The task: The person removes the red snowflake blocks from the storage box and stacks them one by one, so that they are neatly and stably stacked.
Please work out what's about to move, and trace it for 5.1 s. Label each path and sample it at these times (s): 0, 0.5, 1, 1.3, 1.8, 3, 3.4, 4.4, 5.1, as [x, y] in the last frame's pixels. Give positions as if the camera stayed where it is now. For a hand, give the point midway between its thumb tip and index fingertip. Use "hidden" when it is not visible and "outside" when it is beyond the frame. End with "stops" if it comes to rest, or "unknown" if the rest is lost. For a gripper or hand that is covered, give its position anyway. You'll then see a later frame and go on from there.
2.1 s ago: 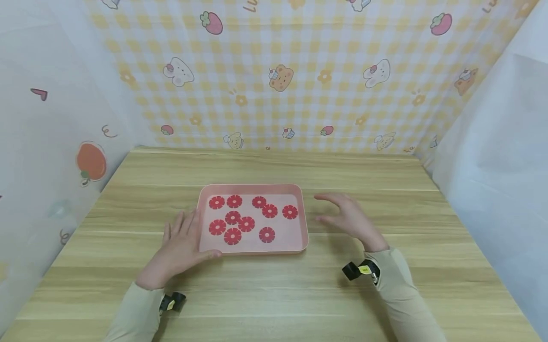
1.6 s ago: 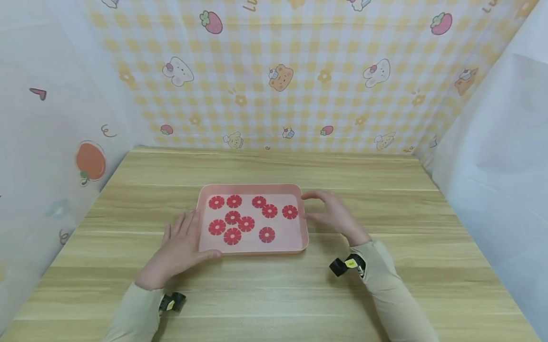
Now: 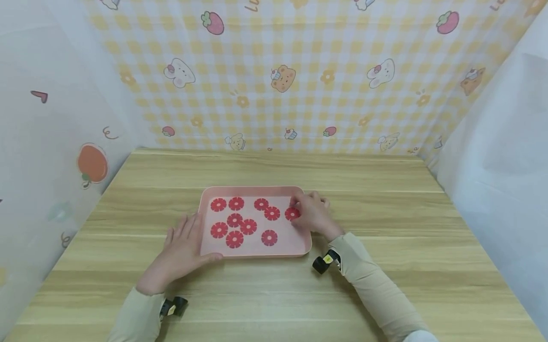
red snowflake block: [292, 215] [292, 214] [291, 213] [292, 207] [297, 204] [327, 211] stops
right hand: [288, 216] [288, 215] [286, 213] [288, 208] [292, 205] [323, 211] [326, 214] [325, 214] [316, 203]

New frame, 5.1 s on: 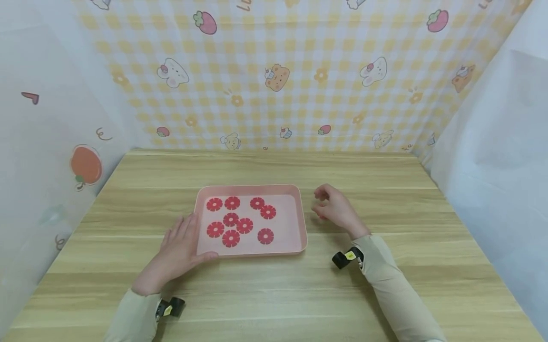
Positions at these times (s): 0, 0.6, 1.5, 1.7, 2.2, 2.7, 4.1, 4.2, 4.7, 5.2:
red snowflake block: [268, 212] [268, 212] [268, 212] [268, 212] [268, 212] [266, 213] [267, 206] [267, 206] [276, 201] [294, 196]
right hand: [311, 201] [296, 194] [266, 200] [262, 202] [260, 209] [261, 215] [261, 209] [262, 209] [270, 203] [286, 197]

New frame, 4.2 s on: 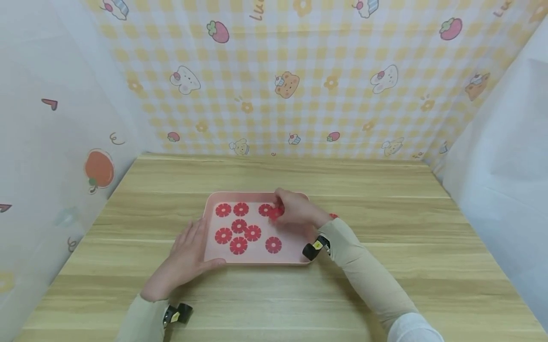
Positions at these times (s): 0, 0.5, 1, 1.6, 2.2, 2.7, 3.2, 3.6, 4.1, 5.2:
red snowflake block: [276, 212] [285, 208] [302, 203] [327, 205] [335, 215] [334, 217] stops
right hand: [270, 215] [278, 209] [295, 204] [321, 206] [330, 218] [329, 220] [328, 217] [317, 207] [293, 204] [257, 232]

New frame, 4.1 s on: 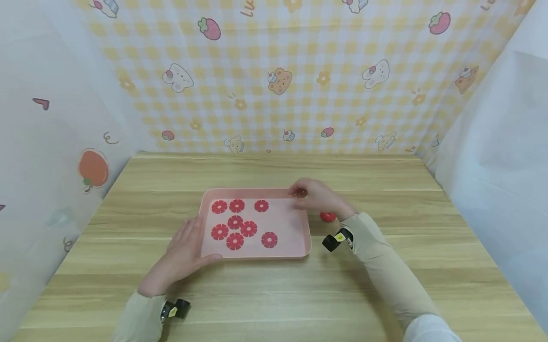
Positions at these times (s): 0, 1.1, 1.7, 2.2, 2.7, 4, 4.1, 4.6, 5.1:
red snowflake block: [270, 239] [270, 239] [270, 239] [270, 239] [261, 232] [256, 220] [257, 218] [273, 210] [307, 206]
right hand: [288, 200] [253, 227] [260, 236] [262, 238] [256, 232] [250, 225] [251, 223] [268, 213] [301, 209]

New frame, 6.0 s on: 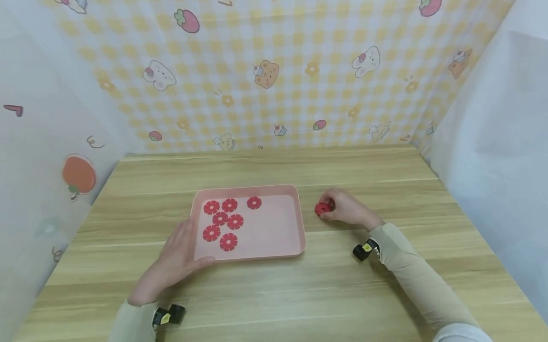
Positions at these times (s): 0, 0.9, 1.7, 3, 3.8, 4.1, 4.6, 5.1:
red snowflake block: [253, 202] [253, 202] [253, 202] [253, 212] [253, 211] [251, 211] [251, 206] [268, 197]
right hand: [318, 212] [287, 200] [256, 210] [246, 209] [246, 214] [245, 215] [246, 209] [264, 199]

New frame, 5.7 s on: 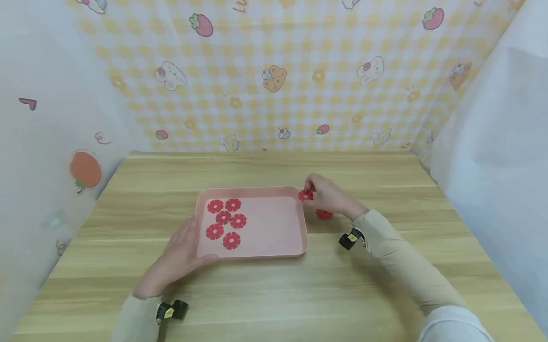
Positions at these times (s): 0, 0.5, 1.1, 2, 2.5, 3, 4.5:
red snowflake block: [306, 196] [324, 206] [324, 211] stops
right hand: [302, 199] [320, 208] [323, 214] [303, 202] [277, 199] [248, 209] [232, 225]

